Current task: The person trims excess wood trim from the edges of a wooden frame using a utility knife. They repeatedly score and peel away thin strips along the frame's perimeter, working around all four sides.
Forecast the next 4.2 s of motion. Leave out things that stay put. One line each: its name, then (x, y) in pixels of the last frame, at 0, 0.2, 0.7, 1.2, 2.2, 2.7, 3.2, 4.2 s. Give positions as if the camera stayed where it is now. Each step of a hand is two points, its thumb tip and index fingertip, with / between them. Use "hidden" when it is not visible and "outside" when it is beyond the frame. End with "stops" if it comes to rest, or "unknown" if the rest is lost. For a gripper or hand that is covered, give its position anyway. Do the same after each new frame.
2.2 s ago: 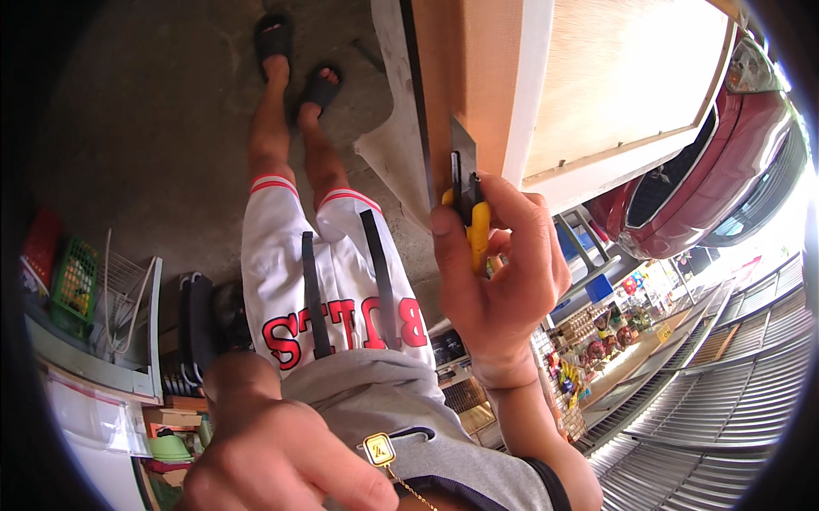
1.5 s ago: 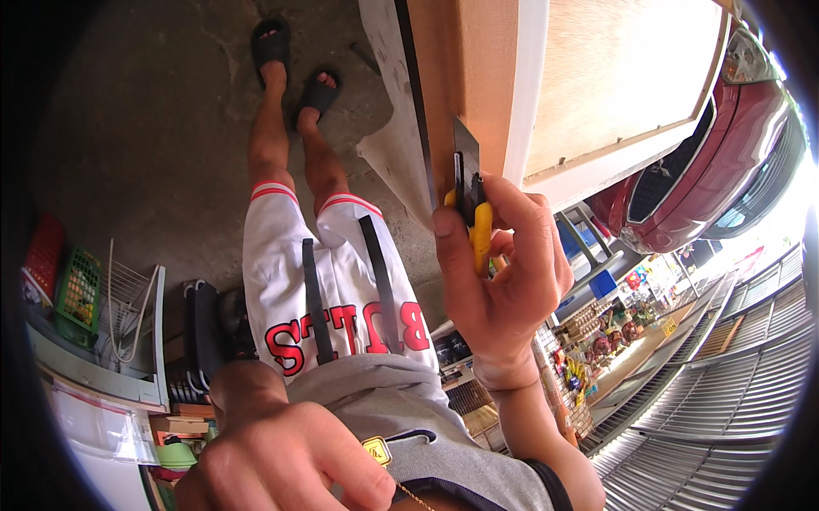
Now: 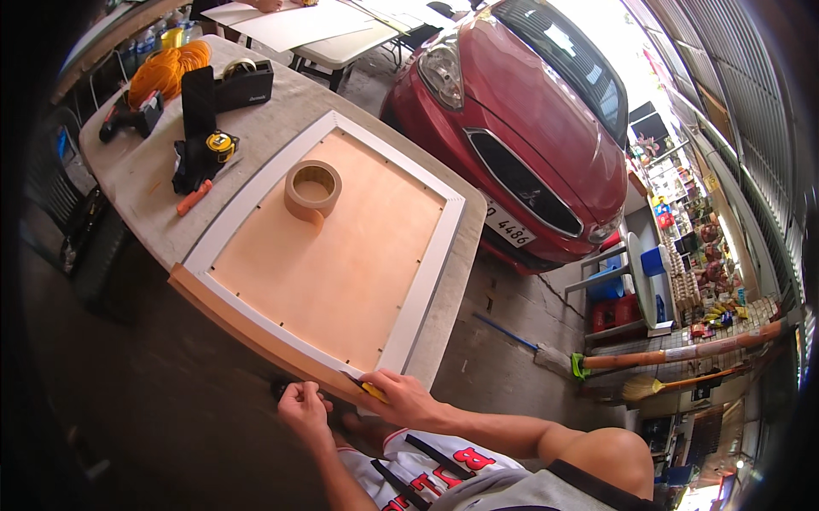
yellow and black utility knife: (371, 390) (370, 386) (380, 383) (394, 394) (297, 442) (244, 428) (251, 442) (215, 419)
thin brown trim strip: hidden hidden hidden hidden (285, 365) (245, 343) (235, 335) (200, 313)
left hand: (309, 382)/(315, 391) (308, 382)/(315, 390) (314, 377)/(324, 384) (303, 374)/(308, 385) (260, 359)/(261, 371) (231, 344)/(227, 355) (219, 339)/(216, 351) (186, 308)/(181, 320)
right hand: (363, 398)/(361, 378) (362, 396)/(361, 378) (374, 393)/(372, 375) (379, 387)/(388, 374) (300, 415)/(316, 413) (256, 398)/(273, 402) (266, 420)/(281, 423) (226, 396)/(240, 404)

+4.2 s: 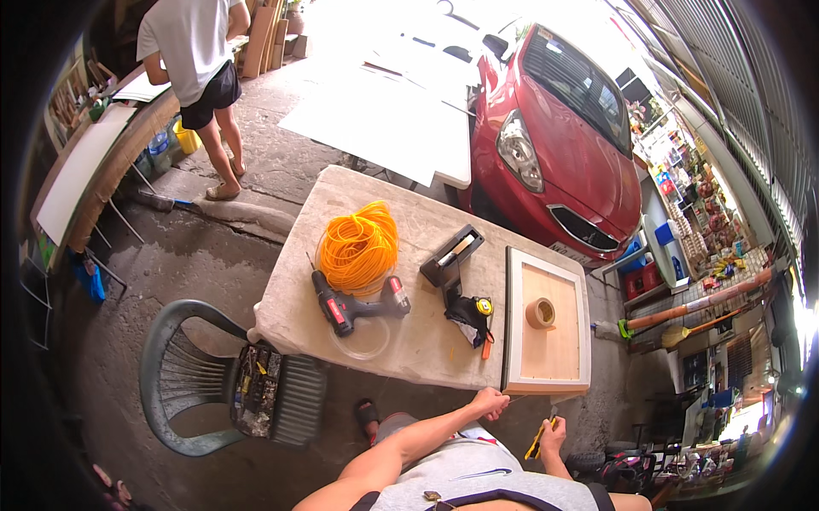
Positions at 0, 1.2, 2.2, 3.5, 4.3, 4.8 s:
yellow and black utility knife: (540, 436) (540, 433) (542, 433) (526, 395) (508, 421) (478, 425)
thin brown trim strip: (522, 397) (522, 396) (524, 399) (501, 407) (482, 409) (467, 411)
left hand: (507, 401)/(503, 408) (507, 398)/(504, 405) (511, 404)/(510, 404) (485, 413)/(481, 413) (451, 406)/(451, 411) (464, 410)/(465, 414)
right hand: (545, 422)/(549, 421) (546, 416)/(551, 414) (542, 416)/(549, 413) (516, 385)/(523, 386) (504, 406)/(507, 412) (470, 409)/(477, 406)

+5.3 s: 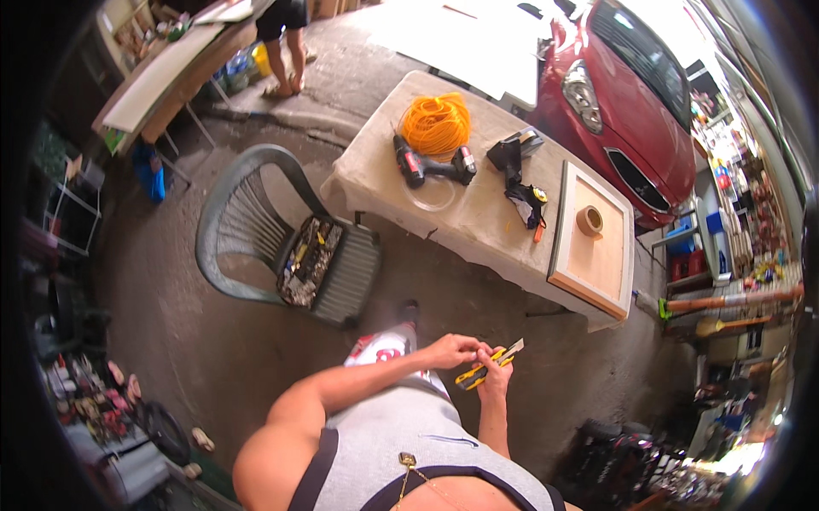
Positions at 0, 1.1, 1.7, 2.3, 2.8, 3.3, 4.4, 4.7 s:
yellow and black utility knife: (488, 365) (249, 307) (179, 278) (185, 288) (199, 314) (237, 345) (427, 457) (516, 440)
thin brown trim strip: (485, 350) (238, 292) (170, 264) (172, 273) (188, 293) hidden hidden hidden
left hand: (477, 355)/(485, 348) (228, 294)/(237, 285) (164, 264)/(165, 254) (163, 276)/(167, 268) (181, 294)/(184, 288) (222, 313)/(219, 315) (430, 368)/(430, 369) (499, 333)/(505, 331)
right hand: (480, 351)/(493, 348) (239, 291)/(257, 288) (170, 264)/(184, 259) (175, 273)/(192, 268) (192, 296)/(204, 291) (232, 326)/(243, 323) (452, 456)/(452, 452) (534, 438)/(536, 434)

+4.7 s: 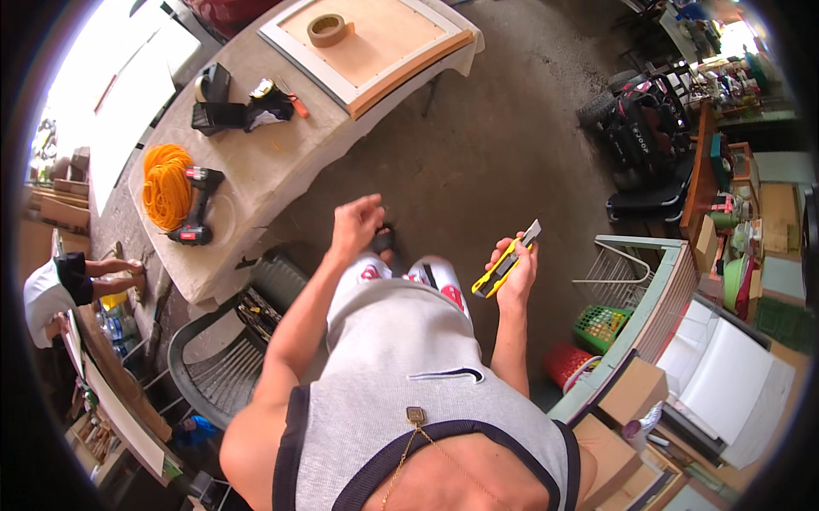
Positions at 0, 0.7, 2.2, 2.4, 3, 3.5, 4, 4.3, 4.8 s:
yellow and black utility knife: (505, 262) (541, 67) (461, 48) (462, 51) (461, 52) (461, 50) stops
left hand: (377, 211)/(380, 201) (420, 86)/(425, 94) (450, 79)/(448, 81) (444, 86)/(441, 89) (442, 79)/(443, 82) (441, 76)/(444, 78) stops
right hand: (518, 243)/(517, 235) (532, 58)/(528, 53) (466, 49)/(453, 52) (468, 51)/(455, 55) (467, 52)/(453, 56) (466, 50)/(452, 53) (469, 45)/(452, 51) stops

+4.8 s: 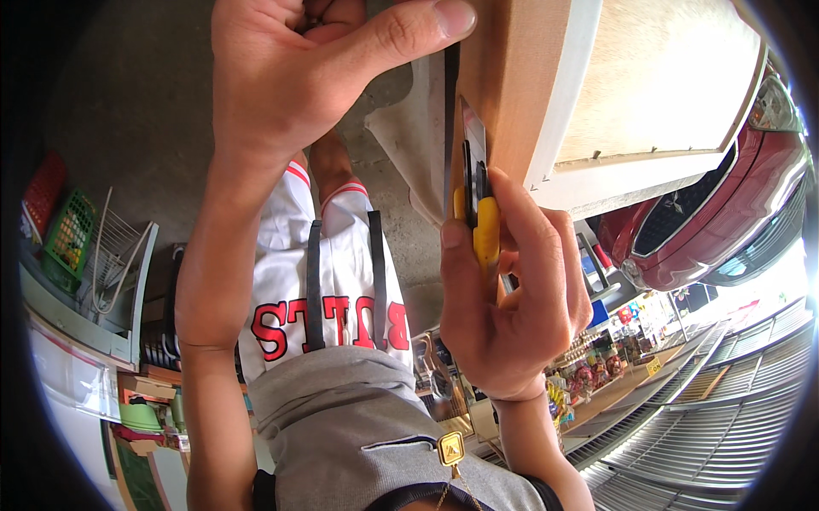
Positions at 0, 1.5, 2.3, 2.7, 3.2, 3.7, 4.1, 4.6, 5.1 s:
yellow and black utility knife: (479, 211) (489, 233) (496, 256) (495, 262) (490, 270) (483, 279) (482, 281) (481, 285) (479, 290)
thin brown trim strip: hidden (475, 129) (470, 174) (460, 191) (445, 216) (428, 237) (423, 252) (422, 264) (414, 281)
left hand: (437, 17)/(411, 25) (447, 124)/(442, 135) (429, 187)/(421, 191) (412, 213)/(402, 216) (382, 247)/(375, 250) (361, 278)/(352, 278) (361, 295)/(349, 294) (362, 317)/(352, 313) (356, 334)/(343, 332)
right hand: (466, 237)/(500, 164) (474, 245)/(505, 189) (479, 264)/(511, 215) (477, 266)/(508, 225) (474, 270)/(503, 236) (467, 278)/(493, 244) (466, 281)/(491, 249) (465, 285)/(488, 254) (463, 289)/(486, 259)

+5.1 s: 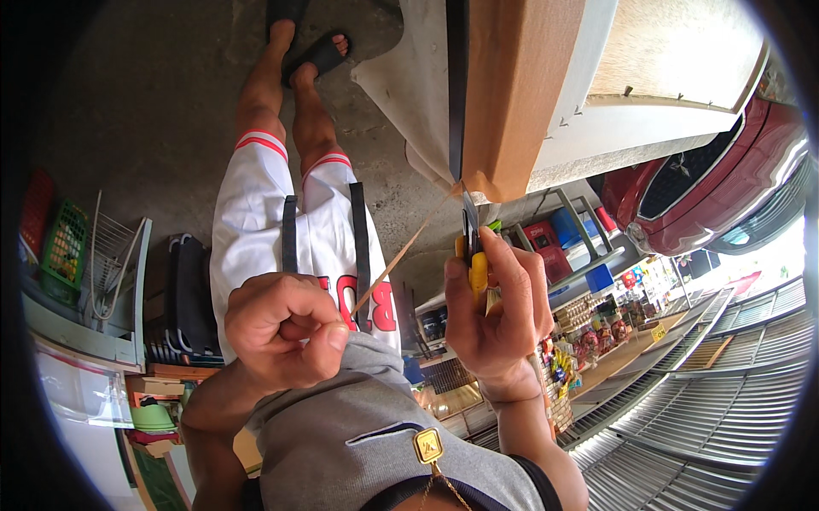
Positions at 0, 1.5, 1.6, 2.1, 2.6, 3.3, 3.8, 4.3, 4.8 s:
yellow and black utility knife: (476, 263) (487, 358) (489, 345) (533, 349) (534, 342) (518, 347) (492, 328) (494, 359) hidden
thin brown trim strip: (399, 255) (374, 207) (383, 171) hidden hidden hidden hidden hidden hidden
left hand: (337, 322)/(322, 321) (267, 250)/(267, 257) (268, 167)/(273, 185) (389, 65)/(364, 69) (382, 54)/(352, 66) (385, 74)/(314, 99) unknown
right hand: (458, 262)/(483, 226) (473, 350)/(498, 333) (474, 344)/(499, 329) (520, 353)/(549, 340) (522, 345)/(550, 335) (522, 341)/(553, 332) (501, 316)/(530, 301) (507, 344)/(549, 313) unknown

